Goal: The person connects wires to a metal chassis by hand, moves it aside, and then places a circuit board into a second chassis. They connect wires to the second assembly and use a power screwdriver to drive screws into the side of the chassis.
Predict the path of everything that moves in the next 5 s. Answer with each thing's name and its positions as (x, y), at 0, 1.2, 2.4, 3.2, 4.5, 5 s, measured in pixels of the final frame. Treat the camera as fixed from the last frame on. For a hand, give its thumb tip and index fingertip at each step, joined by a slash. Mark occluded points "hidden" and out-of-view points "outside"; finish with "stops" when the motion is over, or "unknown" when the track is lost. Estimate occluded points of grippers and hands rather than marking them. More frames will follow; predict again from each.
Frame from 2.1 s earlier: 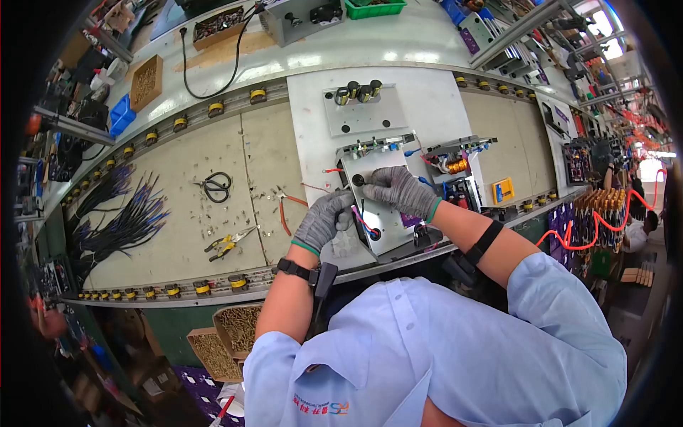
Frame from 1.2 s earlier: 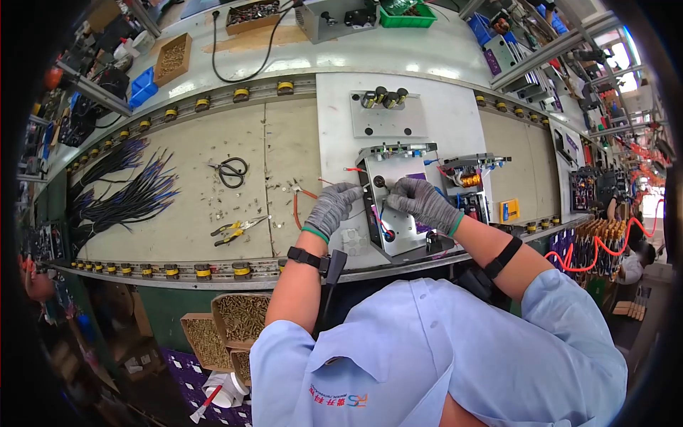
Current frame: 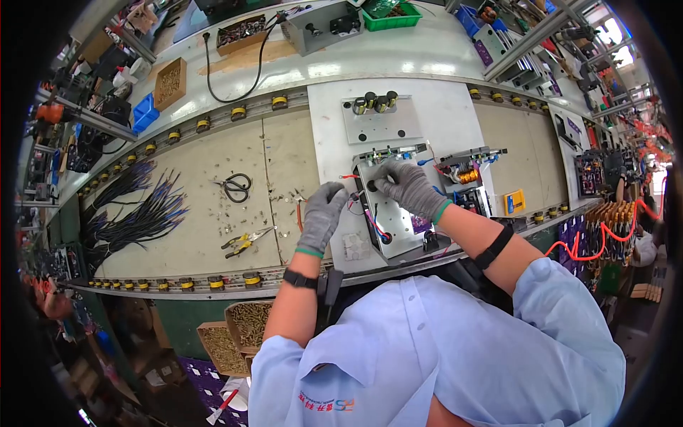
left hand: (348, 194)/(346, 188) (298, 165)/(306, 163) (361, 183)/(361, 182) (361, 189)/(367, 191) (373, 193)/(368, 193) (375, 193)/(371, 192)
right hand: (378, 183)/(380, 177) (391, 210)/(394, 199) (410, 214)/(413, 190) (394, 212)/(393, 207) stops

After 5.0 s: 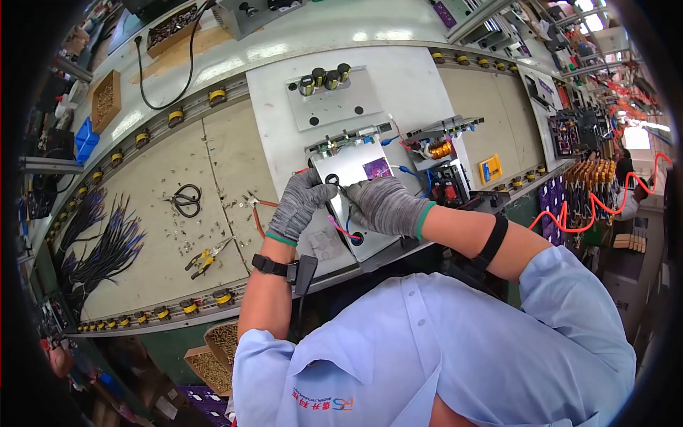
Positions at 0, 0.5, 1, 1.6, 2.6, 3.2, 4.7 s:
left hand: (335, 188)/(331, 187) (326, 186)/(326, 183) (370, 228)/(353, 207) (341, 196)/(335, 191) (352, 219)/(342, 216) (329, 212)/(333, 206) (318, 196)/(320, 190)
right hand: (357, 209)/(360, 199) (355, 208)/(357, 199) (361, 214)/(359, 202) (364, 211)/(360, 199) (340, 194)/(334, 178) (343, 184)/(335, 179) (388, 253)/(378, 248)

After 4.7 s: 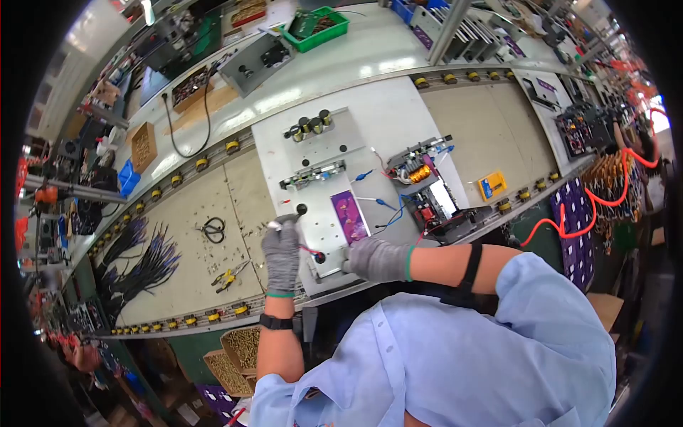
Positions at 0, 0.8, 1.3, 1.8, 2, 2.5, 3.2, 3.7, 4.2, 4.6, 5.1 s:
metal chassis with purple-panel cover and wires: (329, 222) (338, 206) stops
metal cover plate with purple panel: (323, 139) (323, 139) (324, 140) (302, 125) (257, 125) (244, 196) (421, 169) (434, 176) (437, 174) (435, 175) (445, 168)
left hand: (293, 222)/(296, 217) (253, 160)/(252, 159) (313, 171)/(310, 165) (279, 134)/(279, 124) (237, 139)/(224, 139) (226, 244)/(225, 229) (428, 170)/(414, 169) (449, 183)/(430, 178) (442, 185)/(424, 181) (449, 182)/(431, 183) (465, 176)/(447, 172)
right hand: (361, 269)/(353, 264) (453, 242)/(454, 226) (443, 246)/(443, 229) (428, 217)/(416, 198) (395, 220)/(378, 209) (392, 201)/(391, 187) (464, 200)/(454, 198) (468, 200)/(458, 195) (480, 197)/(467, 206) (480, 193)/(461, 206) (480, 206)/(465, 211)

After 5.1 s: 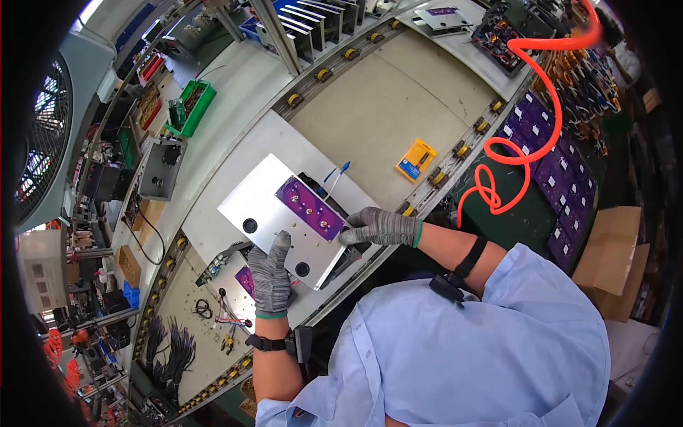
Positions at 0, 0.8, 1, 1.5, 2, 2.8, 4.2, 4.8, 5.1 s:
metal cover plate with purple panel: (286, 220) (281, 220) (276, 220) (277, 222) (270, 214) (274, 204) (252, 254) (259, 273) (257, 273)
left hand: (285, 234)/(283, 229) (278, 229)/(278, 226) (271, 229)/(276, 227) (269, 226)/(275, 229) (260, 218)/(266, 220) (252, 208)/(258, 211) (236, 270)/(241, 257) (248, 284)/(248, 276) (254, 284)/(244, 275)
right hand: (341, 239)/(342, 241) (334, 245)/(332, 239) (331, 251)/(324, 236) (330, 259)/(324, 242) (321, 244)/(313, 227) (318, 232)/(315, 228) (315, 260)/(309, 253) (306, 276)/(299, 272) (298, 263)/(303, 271)

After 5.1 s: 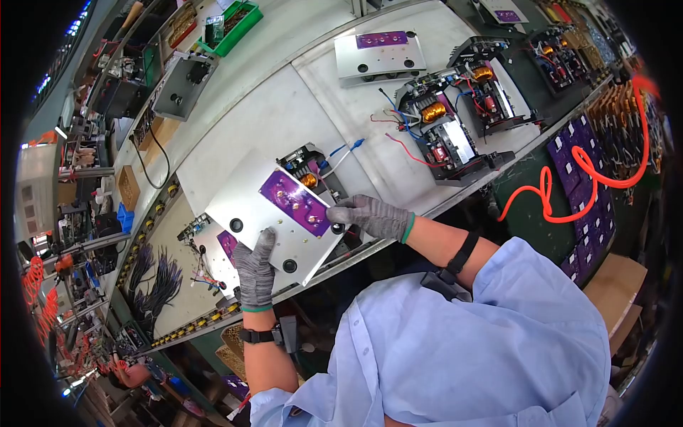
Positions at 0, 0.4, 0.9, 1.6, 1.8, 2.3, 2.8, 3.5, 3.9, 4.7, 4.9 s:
chassis with copper coil and wires: (313, 181) (313, 181) (313, 181) (313, 181) (313, 181) (311, 212) (308, 212) (319, 200) (331, 192) (326, 191) (325, 194)
metal cover plate with purple panel: (276, 217) (260, 196) (293, 208) (300, 219) (305, 216) (311, 213) (304, 213) (314, 204) (326, 197) (318, 200) (317, 204)
left hand: (271, 231)/(258, 216) (255, 229)/(255, 215) (280, 242)/(280, 232) (251, 211)/(252, 193) (273, 171)/(272, 152) (283, 165)/(284, 160) (282, 163)/(281, 163) (292, 222)/(273, 214) (307, 208)/(282, 201) (299, 200)/(274, 190) (300, 200)/(275, 189)
right hand: (330, 215)/(329, 225) (328, 230)/(323, 223) (382, 234)/(398, 222) (286, 175)/(298, 173) (287, 169)/(298, 168) (302, 179)/(319, 166) (341, 268)/(334, 257) (315, 182)/(323, 168) (315, 162)/(331, 161) (252, 180)/(260, 169) (256, 192)/(264, 181)

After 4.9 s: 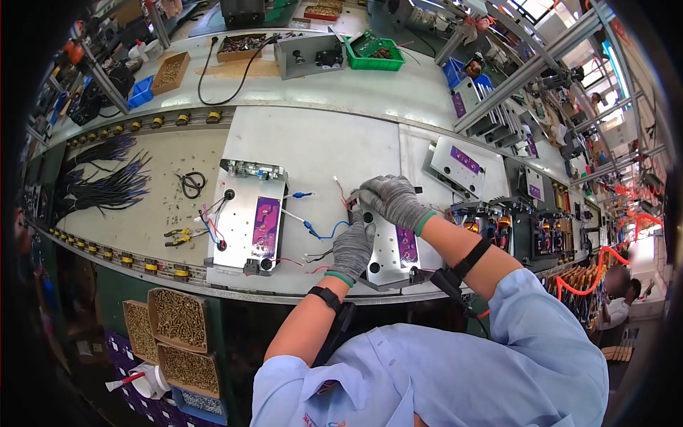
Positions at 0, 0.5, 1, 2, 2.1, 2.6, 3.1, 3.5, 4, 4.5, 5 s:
left hand: (373, 227)/(354, 203) (356, 283)/(352, 277) (346, 256)/(351, 259) (337, 266)/(343, 272) (347, 269)/(347, 265) (368, 267)/(368, 259) (370, 261)/(369, 257) (371, 283)/(364, 278) (357, 274)/(355, 269) (368, 274)/(371, 270) (362, 274)/(369, 270)
right hand: (363, 195)/(366, 192) (349, 239)/(349, 230) (348, 258)/(344, 243) (344, 221)/(351, 215) (343, 224)/(351, 215) (358, 283)/(357, 264) (372, 254)/(371, 249) (376, 275)/(371, 266) (386, 266)/(388, 258) (387, 277)/(386, 257) (389, 279)/(385, 256)

